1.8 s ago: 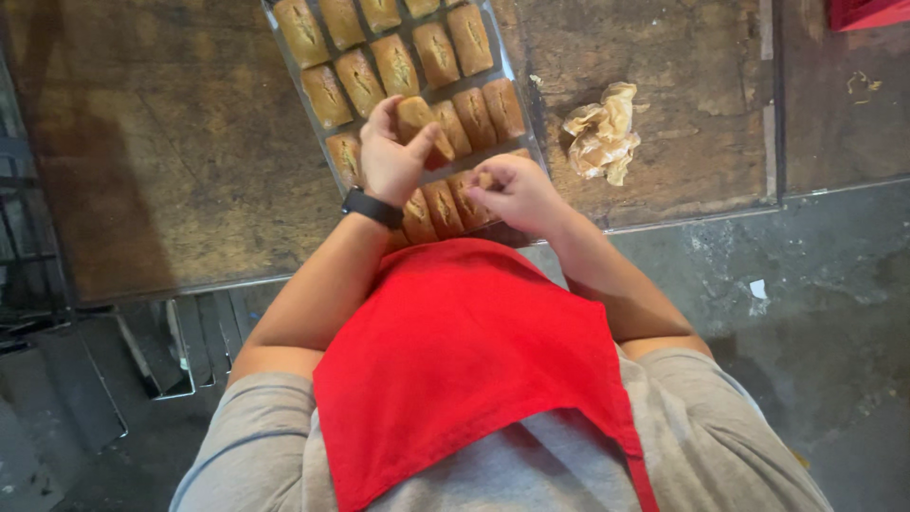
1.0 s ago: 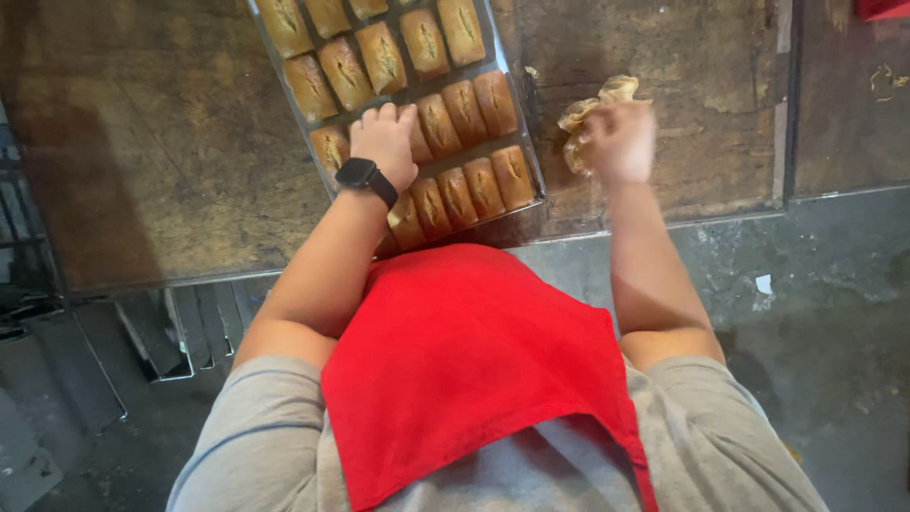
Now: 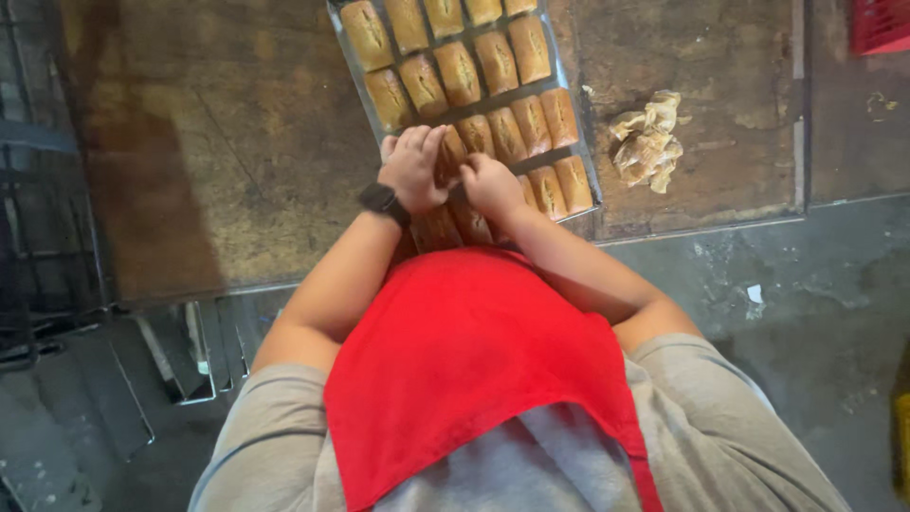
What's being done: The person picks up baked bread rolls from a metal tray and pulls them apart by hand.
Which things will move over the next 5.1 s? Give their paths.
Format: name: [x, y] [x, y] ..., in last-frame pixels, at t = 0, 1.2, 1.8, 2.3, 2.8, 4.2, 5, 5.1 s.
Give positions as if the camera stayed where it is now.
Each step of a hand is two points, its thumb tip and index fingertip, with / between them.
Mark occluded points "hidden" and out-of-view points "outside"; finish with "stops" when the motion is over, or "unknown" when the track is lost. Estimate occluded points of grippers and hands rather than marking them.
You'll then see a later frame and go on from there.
golden bread roll: [449, 152] [466, 160] [453, 169] [438, 169] [408, 150] [411, 135] stops
golden bread roll: [395, 152] [395, 152] [395, 152] [395, 152] hidden [403, 138] [421, 146] [428, 153]
thin brown paper liner: hidden [485, 153] [486, 144] [483, 149] [562, 128] hidden hidden hidden
left hand: [450, 193]/[442, 127] [464, 186]/[467, 130] [453, 180]/[458, 120] [449, 178]/[461, 118] [405, 148]/[407, 119] [428, 163]/[382, 124] [450, 178]/[398, 128] [445, 184]/[407, 131]
right hand: [461, 163]/[469, 158] [493, 120]/[481, 126] [505, 105]/[495, 114] [506, 116]/[501, 122] [582, 111]/[575, 93] [436, 161]/[431, 143] [462, 144]/[459, 149] [472, 137]/[467, 142]

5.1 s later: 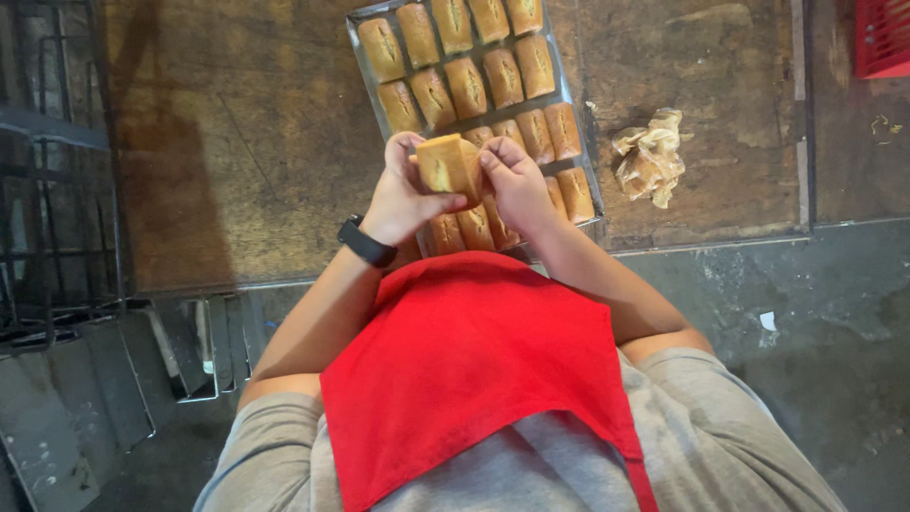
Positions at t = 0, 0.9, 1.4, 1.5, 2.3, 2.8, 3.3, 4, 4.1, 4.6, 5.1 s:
metal baking tray: [475, 122] [475, 122] [475, 122] [475, 122] [475, 122] [475, 122] [475, 122] [475, 122] [475, 122] [475, 122] [427, 106]
golden bread roll: [445, 166] [444, 169] [437, 172] [433, 164] [432, 176] [434, 201] [397, 178] hidden hidden hidden hidden
thin brown paper liner: [471, 171] [464, 160] [471, 162] [461, 150] [470, 162] [476, 176] [652, 135] hidden hidden hidden hidden
left hand: [459, 197]/[424, 145] [465, 198]/[445, 145] [445, 189]/[430, 137] [436, 178]/[418, 129] [438, 178]/[433, 137] [428, 176]/[463, 178] [386, 168]/[388, 146] [433, 197]/[415, 121] [436, 194]/[419, 122] [435, 190]/[425, 123] [436, 180]/[417, 117]
right hand: [486, 153]/[481, 157] [467, 164]/[466, 153] [489, 142]/[476, 145] [470, 175]/[474, 176] [483, 142]/[480, 158] [476, 175]/[471, 154] [685, 125]/[669, 111] [534, 159]/[531, 105] [491, 176]/[477, 111] [466, 180]/[445, 116] [531, 129]/[544, 82]

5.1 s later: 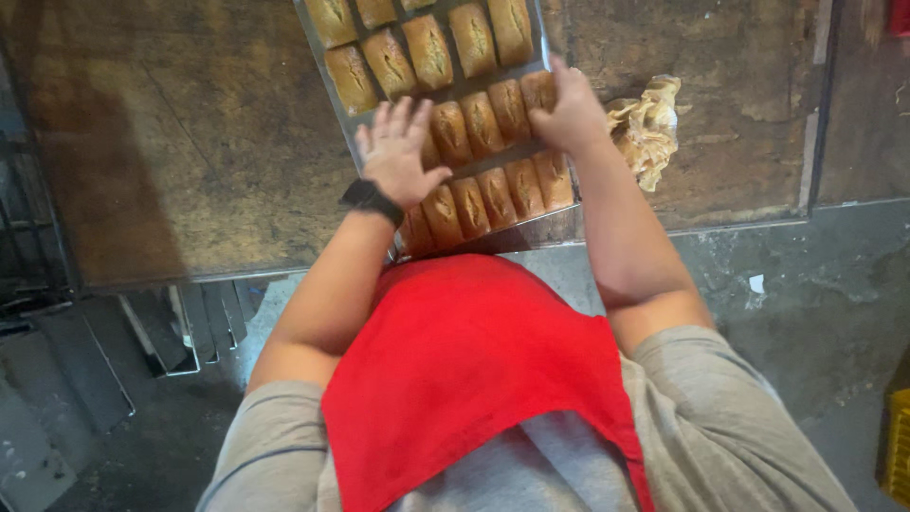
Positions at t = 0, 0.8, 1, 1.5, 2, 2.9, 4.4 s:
metal baking tray: [441, 97] [441, 92] [463, 84] [490, 70] [427, 117] stops
golden bread roll: [512, 30] [512, 30] [512, 30] [512, 30] [520, 149] [515, 173] [512, 201]
left hand: [440, 171]/[420, 101] [430, 191]/[396, 151] [464, 234]/[454, 174] [422, 178]/[423, 130] [494, 167]/[472, 143] [517, 184]/[477, 124] [501, 191]/[506, 147]
right hand: [542, 114]/[556, 61] [521, 176]/[522, 166] [476, 217]/[480, 207] [520, 179]/[514, 136] [514, 171]/[504, 139] [517, 155]/[513, 155] [573, 124]/[572, 106]

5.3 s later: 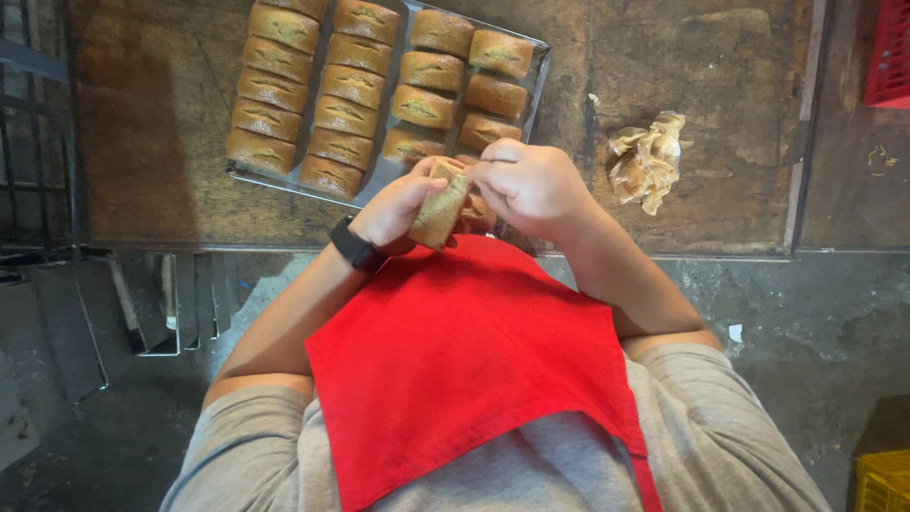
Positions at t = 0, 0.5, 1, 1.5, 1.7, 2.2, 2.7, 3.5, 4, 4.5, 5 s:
golden bread roll: [439, 205] [445, 211] [430, 224] [390, 193] [392, 194] [388, 205] stops
golden bread roll: [412, 148] [412, 148] [412, 148] [412, 148] [412, 148] [405, 151] [416, 152] [406, 180] [401, 185] [412, 186] [387, 139]
thin brown paper liner: [481, 192] [485, 200] [504, 162] [650, 160] hidden hidden hidden hidden hidden hidden hidden
thin brown paper liner: hidden hidden hidden hidden hidden hidden [445, 162] [443, 158] [445, 161] [455, 179] [651, 164]
left hand: [442, 178]/[465, 164] [453, 206]/[470, 179] [432, 206]/[465, 197] [393, 217]/[403, 188] [390, 198]/[409, 177] [398, 213]/[391, 171] [426, 168]/[412, 130] [411, 192]/[401, 139] [397, 195]/[410, 134] [393, 179]/[429, 140] [383, 152]/[385, 112]
right hand: [476, 184]/[467, 175] [489, 187]/[482, 183] [528, 144]/[517, 144] [644, 178]/[640, 168] [573, 135]/[571, 126] [427, 174]/[423, 129] [454, 137]/[451, 136] [455, 123]/[447, 131] [467, 130]/[449, 130] [449, 174]/[445, 161] [643, 178]/[649, 162]

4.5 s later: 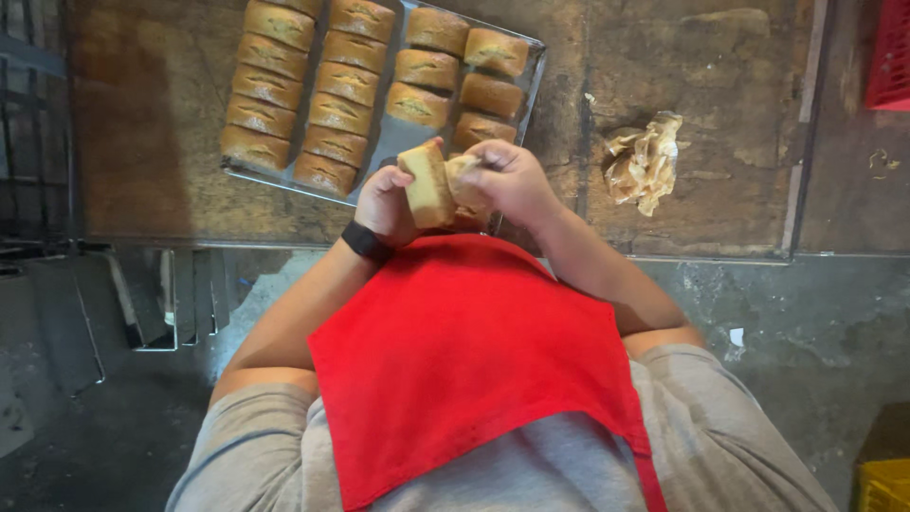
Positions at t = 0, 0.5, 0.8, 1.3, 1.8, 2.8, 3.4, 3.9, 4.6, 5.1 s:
golden bread roll: [427, 185] [401, 138] [415, 173] [423, 181] [423, 173] stops
golden bread roll: [417, 105] [417, 105] [417, 105] [414, 115] [407, 105] [457, 135] [456, 148] [464, 150] [463, 158] [452, 149]
thin brown paper liner: [468, 179] [660, 165] [654, 157] hidden hidden hidden hidden hidden hidden hidden
left hand: [406, 179]/[442, 140] [395, 151]/[398, 111] [405, 189]/[426, 171] [420, 194]/[434, 174] [425, 123]/[408, 94] [444, 153]/[441, 94] [446, 170]/[443, 103] [469, 182]/[459, 111] [452, 172]/[451, 114] [466, 162]/[438, 113]
right hand: [462, 174]/[458, 161] [653, 179]/[658, 163] [642, 167]/[654, 153] [442, 130]/[426, 95] [433, 145]/[442, 105] [489, 150]/[494, 149] [495, 169]/[494, 163] [489, 151]/[490, 142] [501, 144]/[499, 141] [481, 154]/[486, 150]

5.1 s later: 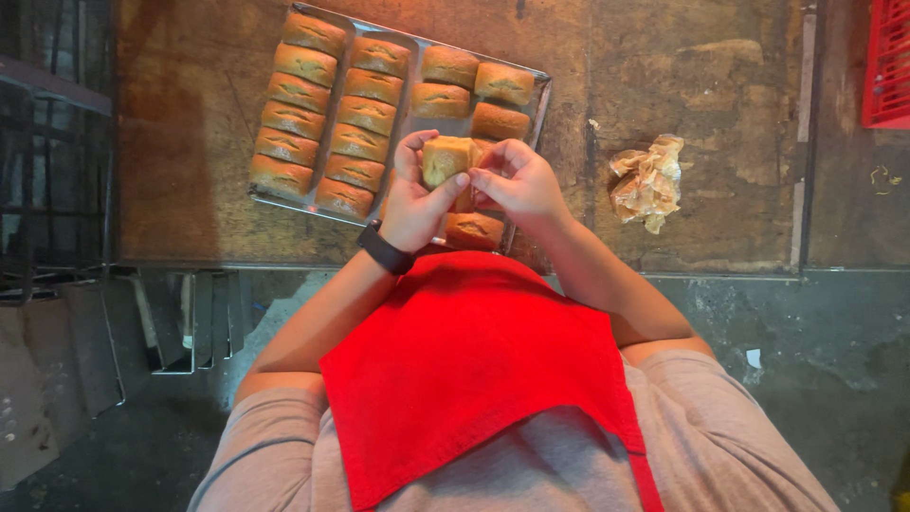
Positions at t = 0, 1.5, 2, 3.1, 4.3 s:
golden bread roll: [446, 166] [439, 183] [434, 201] [432, 165] hidden
golden bread roll: [439, 101] [439, 101] [439, 101] [439, 101] [448, 127]
thin brown paper liner: [473, 166] [482, 174] [484, 196] [608, 134] [608, 134]
left hand: [463, 179]/[435, 134] [442, 184]/[452, 148] [415, 187]/[455, 164] [424, 167]/[443, 158] [444, 141]/[439, 101]
right hand: [478, 172]/[483, 168] [509, 149]/[502, 151] [488, 176]/[485, 163] [519, 122]/[525, 99] [476, 135]/[478, 135]

